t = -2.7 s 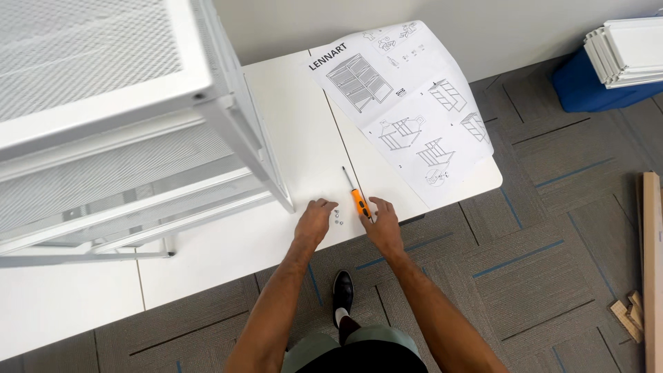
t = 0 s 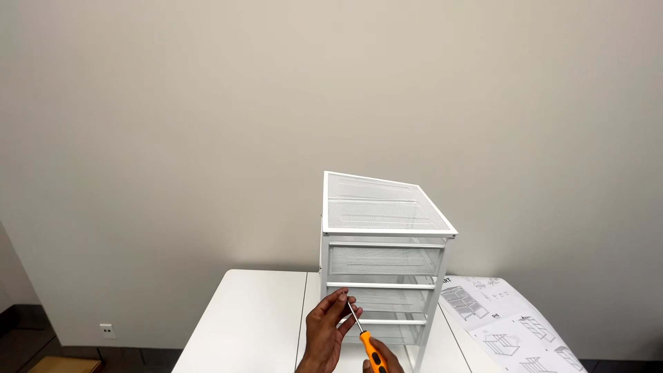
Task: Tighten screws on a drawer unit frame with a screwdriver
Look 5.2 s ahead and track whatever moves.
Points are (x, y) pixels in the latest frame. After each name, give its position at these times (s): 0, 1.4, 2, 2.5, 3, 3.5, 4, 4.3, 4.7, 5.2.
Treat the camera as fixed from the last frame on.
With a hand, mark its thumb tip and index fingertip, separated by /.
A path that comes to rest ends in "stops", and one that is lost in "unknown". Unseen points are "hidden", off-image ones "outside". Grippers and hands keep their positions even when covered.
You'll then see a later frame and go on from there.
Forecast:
orange and black screwdriver: (369, 343) (343, 275) (342, 268) (341, 268) (339, 269) (337, 265) stops
small metal screw: (347, 295) (328, 234) (328, 229) stops
left hand: (344, 297)/(348, 290) (329, 214)/(328, 223) stops
right hand: (364, 355)/(369, 338) (337, 280)/(343, 264) (336, 274)/(342, 258) (335, 272)/(340, 257) (331, 280)/(337, 262) (330, 268)/(337, 251) (333, 280)/(336, 261) (329, 265)/(339, 251) (325, 273)/(335, 269) (322, 272)/(335, 259)

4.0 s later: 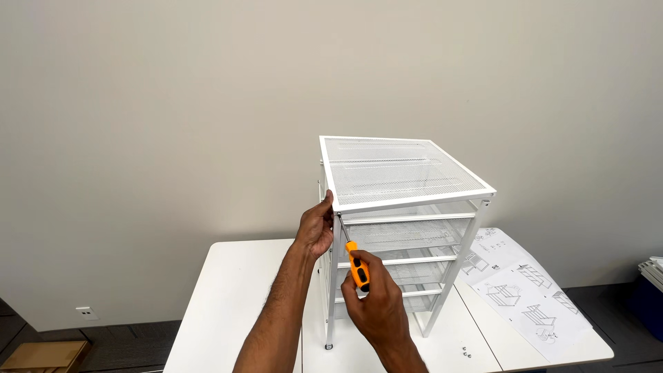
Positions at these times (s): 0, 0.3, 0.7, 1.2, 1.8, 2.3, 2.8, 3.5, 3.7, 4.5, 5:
right hand: (351, 277)/(355, 255) (347, 263)/(359, 245) (341, 270)/(353, 264) (337, 270)/(354, 254) (345, 283)/(348, 258) (340, 268)/(348, 246) (344, 279)/(345, 254) (324, 278)/(342, 265) (342, 283)/(341, 261) (343, 283)/(343, 263) (342, 275)/(351, 261)

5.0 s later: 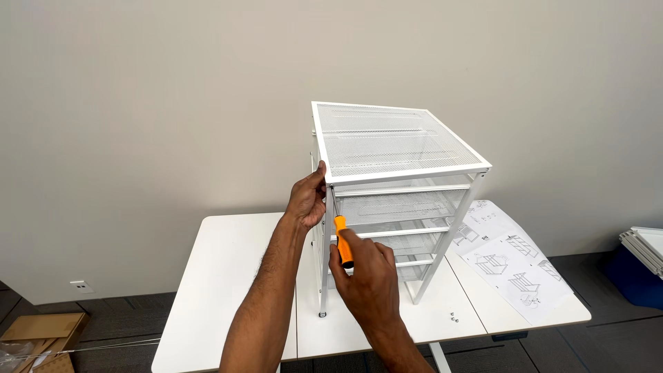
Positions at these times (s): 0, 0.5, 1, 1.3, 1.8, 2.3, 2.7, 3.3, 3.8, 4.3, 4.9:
right hand: (334, 248)/(344, 234) (331, 257)/(341, 231) (332, 252)/(336, 242) (335, 261)/(336, 233) (335, 249)/(341, 240) (330, 250)/(348, 231) (330, 254)/(336, 244) (330, 249)/(344, 239) (336, 262)/(330, 236) (325, 253)/(338, 228) (339, 249)/(342, 238)

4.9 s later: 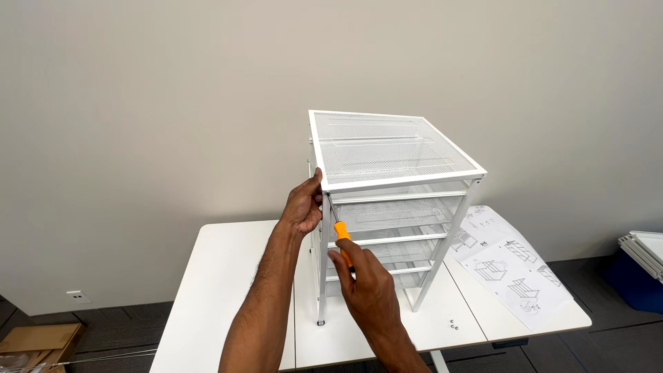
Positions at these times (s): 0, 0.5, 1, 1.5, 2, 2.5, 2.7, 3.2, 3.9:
right hand: (336, 256)/(339, 245) (330, 254)/(346, 234) (337, 252)/(339, 242) (327, 260)/(334, 235) (332, 257)/(336, 240) (322, 259)/(338, 237) (325, 254)/(347, 240) (324, 255)/(334, 236) (327, 243)/(344, 225)

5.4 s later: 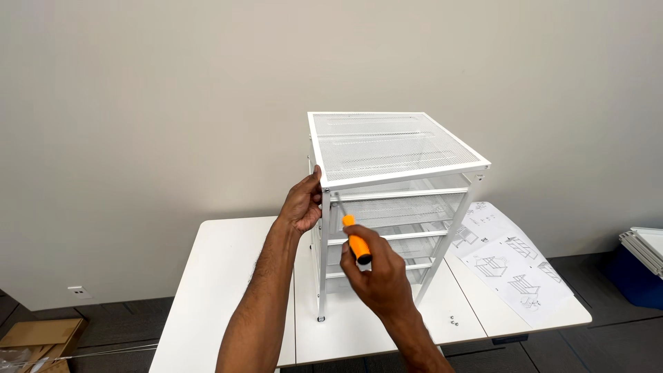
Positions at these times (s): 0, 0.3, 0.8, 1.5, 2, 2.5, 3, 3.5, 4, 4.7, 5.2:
orange and black screwdriver: (354, 234) (346, 232) (346, 231) (341, 233) (342, 232) (338, 233) (347, 235) (344, 240) (350, 233) (335, 234) (335, 236)
right hand: (345, 247)/(347, 231) (340, 246)/(342, 231) (338, 245)/(339, 230) (328, 237)/(333, 228) (327, 241)/(334, 237) (326, 253)/(336, 230) (338, 239)/(341, 224) (335, 236)/(337, 227) (345, 242)/(343, 220) (331, 237)/(327, 224) (333, 234)/(334, 219)

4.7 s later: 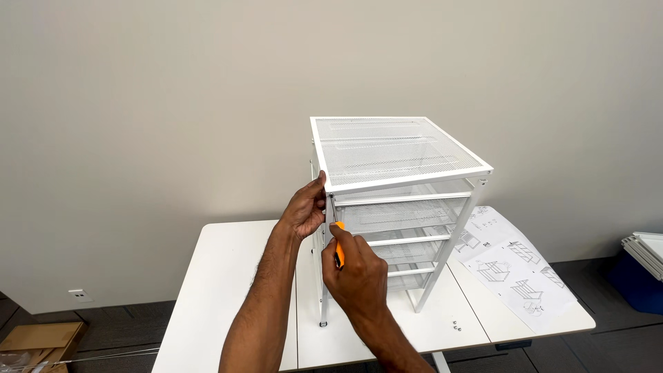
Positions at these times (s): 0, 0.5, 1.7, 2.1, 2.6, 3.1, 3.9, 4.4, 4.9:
orange and black screwdriver: (340, 238) (340, 240) (344, 243) (344, 243) (362, 257) (427, 324) (501, 364) (528, 356) (515, 336)
white mesh top panel: (388, 149) (387, 148) (386, 148) (387, 149) (386, 148) (379, 167) stops
left hand: (324, 171)/(324, 184) (324, 171)/(322, 185) (324, 172)/(327, 184) (325, 171)/(328, 185) (321, 173)/(330, 183) (303, 272)/(311, 290) (446, 353)/(443, 349) (455, 346)/(454, 340) (463, 320)/(463, 323)
right hand: (335, 241)/(331, 228) (337, 238)/(339, 223) (331, 248)/(338, 226) (332, 236)/(341, 223) (351, 258)/(358, 239) (436, 323)/(419, 316) (503, 372)/(501, 367) (531, 361)/(523, 355) (520, 340)/(509, 336)

